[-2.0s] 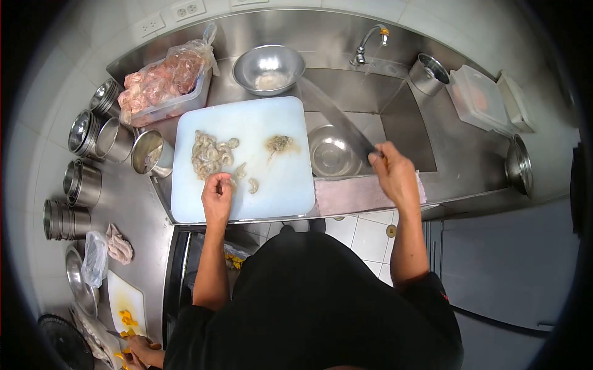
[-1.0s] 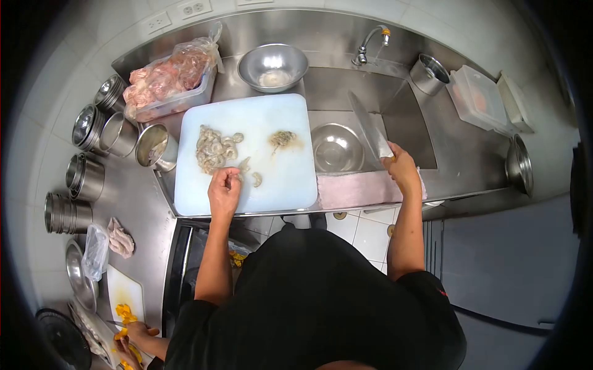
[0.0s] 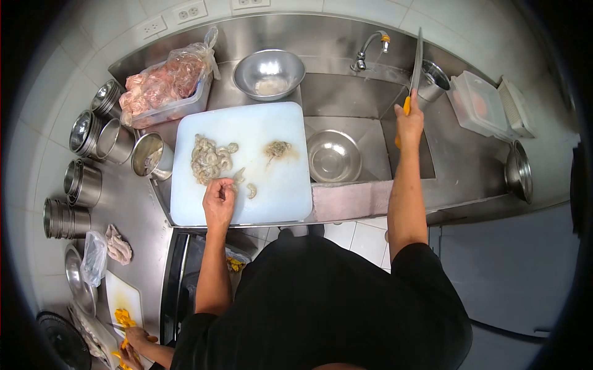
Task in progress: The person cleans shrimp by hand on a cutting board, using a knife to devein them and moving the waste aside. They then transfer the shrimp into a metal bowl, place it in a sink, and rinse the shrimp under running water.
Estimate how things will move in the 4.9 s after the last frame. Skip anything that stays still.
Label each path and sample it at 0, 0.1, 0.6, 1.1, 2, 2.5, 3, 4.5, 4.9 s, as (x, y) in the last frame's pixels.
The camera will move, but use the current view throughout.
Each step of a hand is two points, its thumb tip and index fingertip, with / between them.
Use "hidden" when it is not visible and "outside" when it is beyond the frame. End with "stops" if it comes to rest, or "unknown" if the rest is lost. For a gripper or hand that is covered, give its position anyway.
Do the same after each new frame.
chef's knife with yellow handle: (412, 85) (397, 102) (385, 134) (382, 113) (388, 138) (317, 171) (318, 181) (311, 191) (311, 191)
left hand: (228, 187)/(230, 182) (228, 188)/(229, 183) (229, 188)/(231, 183) (229, 188)/(230, 183) (229, 186)/(229, 180) (237, 180)/(240, 168) (253, 193)/(258, 183) (196, 163)/(202, 150) (192, 151)/(191, 143)
right hand: (397, 109)/(412, 89) (388, 119)/(397, 99) (378, 150)/(387, 132) (374, 128)/(384, 113) (374, 160)/(386, 143) (336, 195)/(339, 178) (339, 205)/(340, 190) (334, 216)/(335, 200) (333, 217)/(334, 202)

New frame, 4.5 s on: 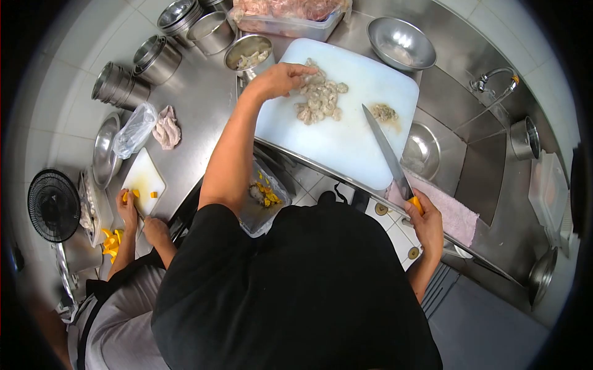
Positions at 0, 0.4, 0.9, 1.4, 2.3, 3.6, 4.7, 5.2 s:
chef's knife with yellow handle: (396, 169) (397, 169) (397, 167) (402, 173) (416, 162) (398, 171) (395, 205) (402, 183)
single raw shrimp: hidden hidden hidden (354, 95) (355, 116) (357, 123) stops
left hand: (302, 82)/(312, 74) (303, 69)/(304, 62) (339, 88)/(340, 79) (351, 98)/(360, 89) (352, 121)/(354, 114) stops
right hand: (405, 204)/(412, 191) (404, 205)/(410, 192) (403, 203)/(409, 192) (414, 205)/(416, 197) (428, 177)/(429, 163) (412, 184)/(410, 170) (411, 219)/(410, 204) (416, 201)/(416, 186)

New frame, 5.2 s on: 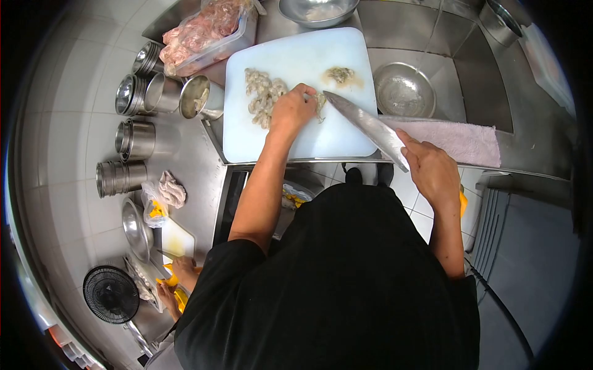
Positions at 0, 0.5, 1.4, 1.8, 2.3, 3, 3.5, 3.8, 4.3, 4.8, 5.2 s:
chef's knife with yellow handle: (384, 138) (382, 139) (374, 146) (367, 147) (372, 145) (385, 121) (381, 112) (383, 106) (384, 126) stops
single raw shrimp: (319, 102) (310, 104) (299, 125) (296, 127) (297, 129) (297, 128) (199, 89) hidden hidden hidden hidden
left hand: (313, 101)/(310, 95) (312, 106)/(310, 102) (291, 135)/(286, 132) (289, 138)/(284, 136) (289, 141)/(285, 140) (296, 132)/(298, 123) (197, 94)/(197, 89) (216, 87)/(212, 80) (238, 101)/(236, 93) (259, 103)/(260, 88) (242, 90)/(243, 87)
right hand: (408, 150)/(402, 133) (405, 149)/(398, 134) (399, 153)/(390, 138) (395, 152)/(383, 139) (398, 152)/(388, 137) (415, 133)/(400, 114) (411, 121)/(399, 106) (409, 115)/(401, 101) (405, 136)/(400, 121) (402, 142)/(397, 124) (406, 141)/(400, 124)

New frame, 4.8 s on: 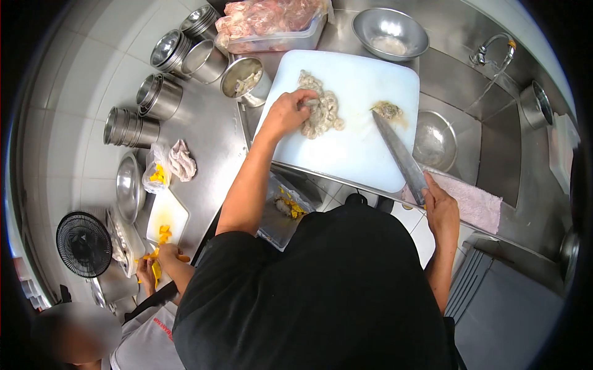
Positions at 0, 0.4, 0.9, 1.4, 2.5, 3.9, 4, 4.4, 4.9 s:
chef's knife with yellow handle: (411, 173) (413, 174) (408, 175) (403, 171) (406, 193) (406, 161) (413, 151) (422, 172) (408, 147)
pile of raw peeled shrimp: (319, 106) (319, 106) (319, 106) (319, 106) (319, 106) (316, 109) (317, 111) (319, 113) (311, 117)
curled raw shrimp: (309, 102) (302, 95) (358, 129) (358, 131) (356, 134) hidden hidden hidden hidden
left hand: (308, 109)/(312, 95) (299, 91)/(300, 88) (350, 131)/(350, 122) (357, 130)/(352, 127) (353, 127)/(348, 128) (309, 81)/(309, 70) (318, 87)/(320, 75) (305, 134)/(312, 118) (295, 125)/(283, 108)
right hand: (426, 190)/(426, 173) (429, 190)/(429, 174) (423, 190)/(423, 173) (418, 181)/(415, 166) (422, 209)/(420, 192) (426, 176)/(421, 159) (433, 169)/(430, 152) (440, 192)/(442, 178) (430, 164)/(429, 152)

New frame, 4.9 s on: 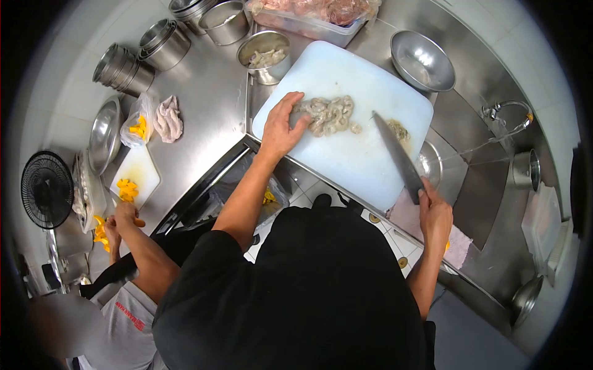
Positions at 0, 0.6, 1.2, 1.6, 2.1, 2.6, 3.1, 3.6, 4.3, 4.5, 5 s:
chef's knife with yellow handle: (409, 173) (407, 206) (413, 201) (413, 197) (413, 196) (407, 200) stops
pile of raw peeled shrimp: (325, 115) (330, 114) (317, 119) (305, 113) (316, 115) (311, 119) (324, 123) (317, 113) (324, 123) (324, 123) (317, 130)
left hand: (307, 117)/(300, 96) (329, 100)/(324, 89) (310, 116)/(320, 102) (278, 89)/(289, 80) (319, 130)/(326, 107) (299, 83)/(305, 76) (339, 138)/(328, 102) (330, 96)/(329, 91) (289, 35)/(274, 43) (359, 90)/(348, 78) (333, 138)/(328, 131)
right hand: (425, 194)/(426, 183) (416, 229)/(417, 218) (420, 225)/(423, 216) (420, 220)/(423, 210) (420, 219)/(423, 210) (418, 220)/(419, 207) stops

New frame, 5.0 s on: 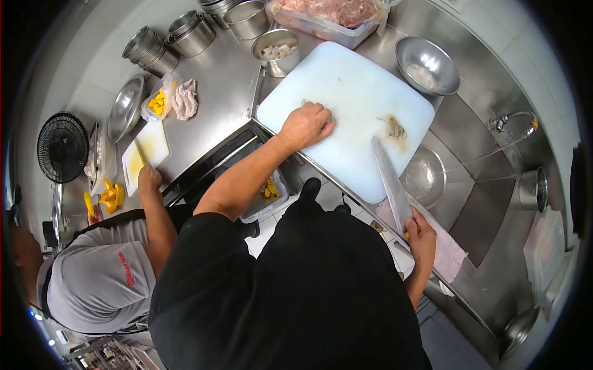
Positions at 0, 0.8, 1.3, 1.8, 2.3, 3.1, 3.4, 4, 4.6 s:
chef's knife with yellow handle: (397, 199) (395, 200) (396, 200) (398, 202) (429, 171) (389, 178) (343, 198) (280, 196) (387, 197)
pile of raw peeled shrimp: (316, 120) (279, 49) stops
clump of shrimp veins and scraps: (395, 128) (395, 128) (395, 128) (395, 128) (395, 128) (369, 132) (316, 157) (257, 188) hidden
left hand: (329, 129)/(326, 122) (302, 47)/(295, 42) (300, 137)/(306, 126) (285, 42)/(282, 34) (383, 149)/(365, 111) (380, 147)/(352, 105) (256, 160)/(250, 137) (238, 229)/(239, 221) (305, 196)/(299, 176)
right hand: (408, 221)/(412, 208) (407, 221)/(413, 210) (408, 220)/(413, 208) (408, 221)/(413, 208) (436, 188)/(442, 176) (398, 193)/(401, 179) (357, 215)/(358, 199) (292, 204)/(291, 200) (402, 224)/(405, 203)

